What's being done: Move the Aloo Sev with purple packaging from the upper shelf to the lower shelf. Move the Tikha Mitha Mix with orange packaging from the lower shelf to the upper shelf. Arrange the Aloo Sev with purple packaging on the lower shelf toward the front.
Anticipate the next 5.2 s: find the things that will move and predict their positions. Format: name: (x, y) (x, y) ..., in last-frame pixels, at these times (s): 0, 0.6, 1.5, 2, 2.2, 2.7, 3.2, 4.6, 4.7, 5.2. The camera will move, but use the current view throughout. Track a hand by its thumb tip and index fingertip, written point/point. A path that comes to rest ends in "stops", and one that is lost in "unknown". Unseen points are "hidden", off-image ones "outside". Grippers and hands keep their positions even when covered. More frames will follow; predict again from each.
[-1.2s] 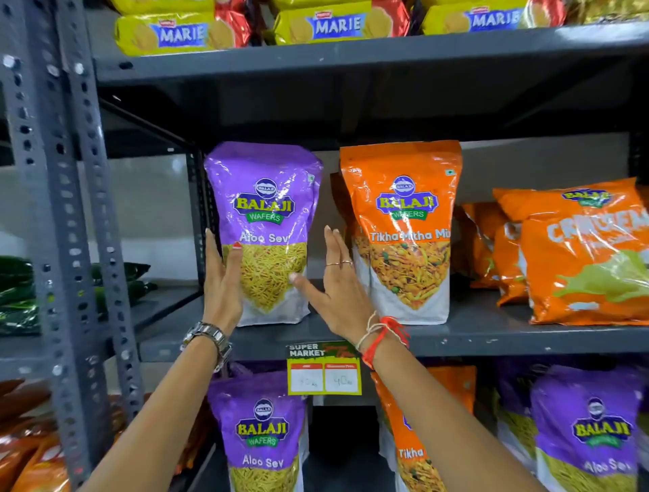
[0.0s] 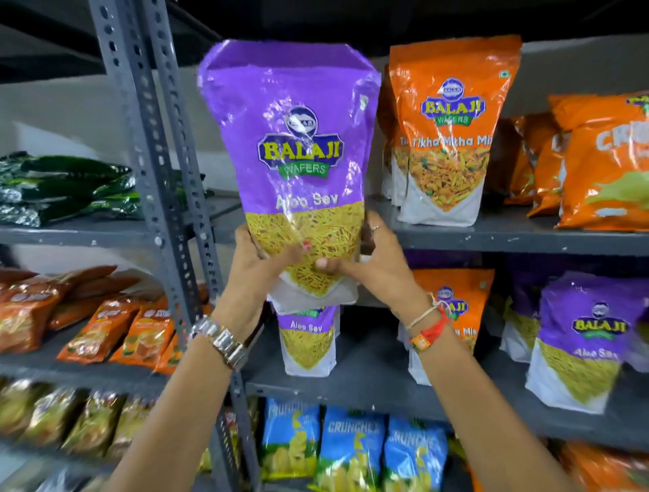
purple Balaji Aloo Sev packet: (298, 185) (362, 360) (364, 327) (365, 333) stops
orange Balaji Tikha Mitha Mix packet: (453, 323) (453, 323) (453, 323) (441, 322) (442, 323) (452, 330) (436, 232) (309, 143) (302, 201) (302, 201)
left hand: (307, 250)/(276, 224) (373, 431)/(331, 382) (372, 369)/(332, 348) (441, 358)/(408, 337) (433, 352)/(417, 341) (442, 366)/(428, 352) (423, 276)/(412, 264) (295, 163)/(285, 169) (287, 165)/(271, 165) (313, 315)/(313, 319)
right hand: (315, 264)/(339, 219) (377, 427)/(385, 387) (385, 371)/(398, 338) (441, 362)/(470, 343) (443, 366)/(463, 348) (454, 378)/(483, 355) (438, 301)/(480, 267) (308, 182)/(339, 169) (323, 180)/(359, 160) (377, 316)/(396, 316)

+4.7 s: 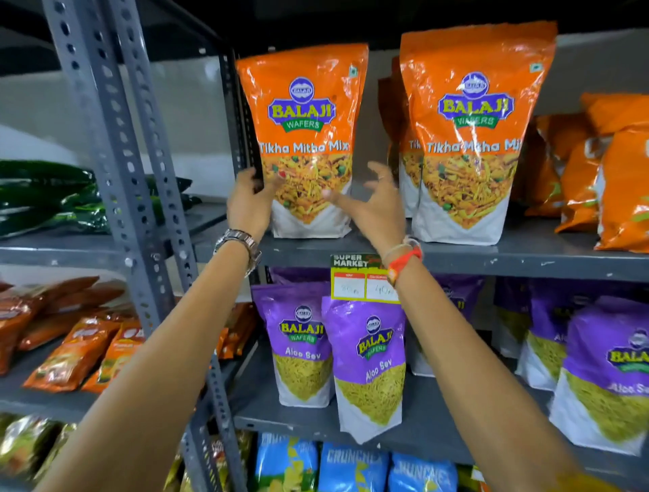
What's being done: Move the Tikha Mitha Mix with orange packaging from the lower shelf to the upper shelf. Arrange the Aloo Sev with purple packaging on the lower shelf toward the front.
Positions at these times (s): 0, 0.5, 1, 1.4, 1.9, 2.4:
purple Balaji Aloo Sev packet: (369, 362) (369, 362) (371, 360) (421, 345) (450, 353) (456, 351)
left hand: (280, 172)/(262, 172) (310, 346)/(310, 348) (350, 375)/(332, 368) (392, 357)/(396, 354) (421, 361)/(426, 362) (430, 357)/(432, 357)
right hand: (322, 191)/(364, 167) (384, 344)/(404, 340) (382, 376)/(385, 364) (426, 366)/(435, 357) (453, 374)/(462, 377) (457, 373)/(470, 374)

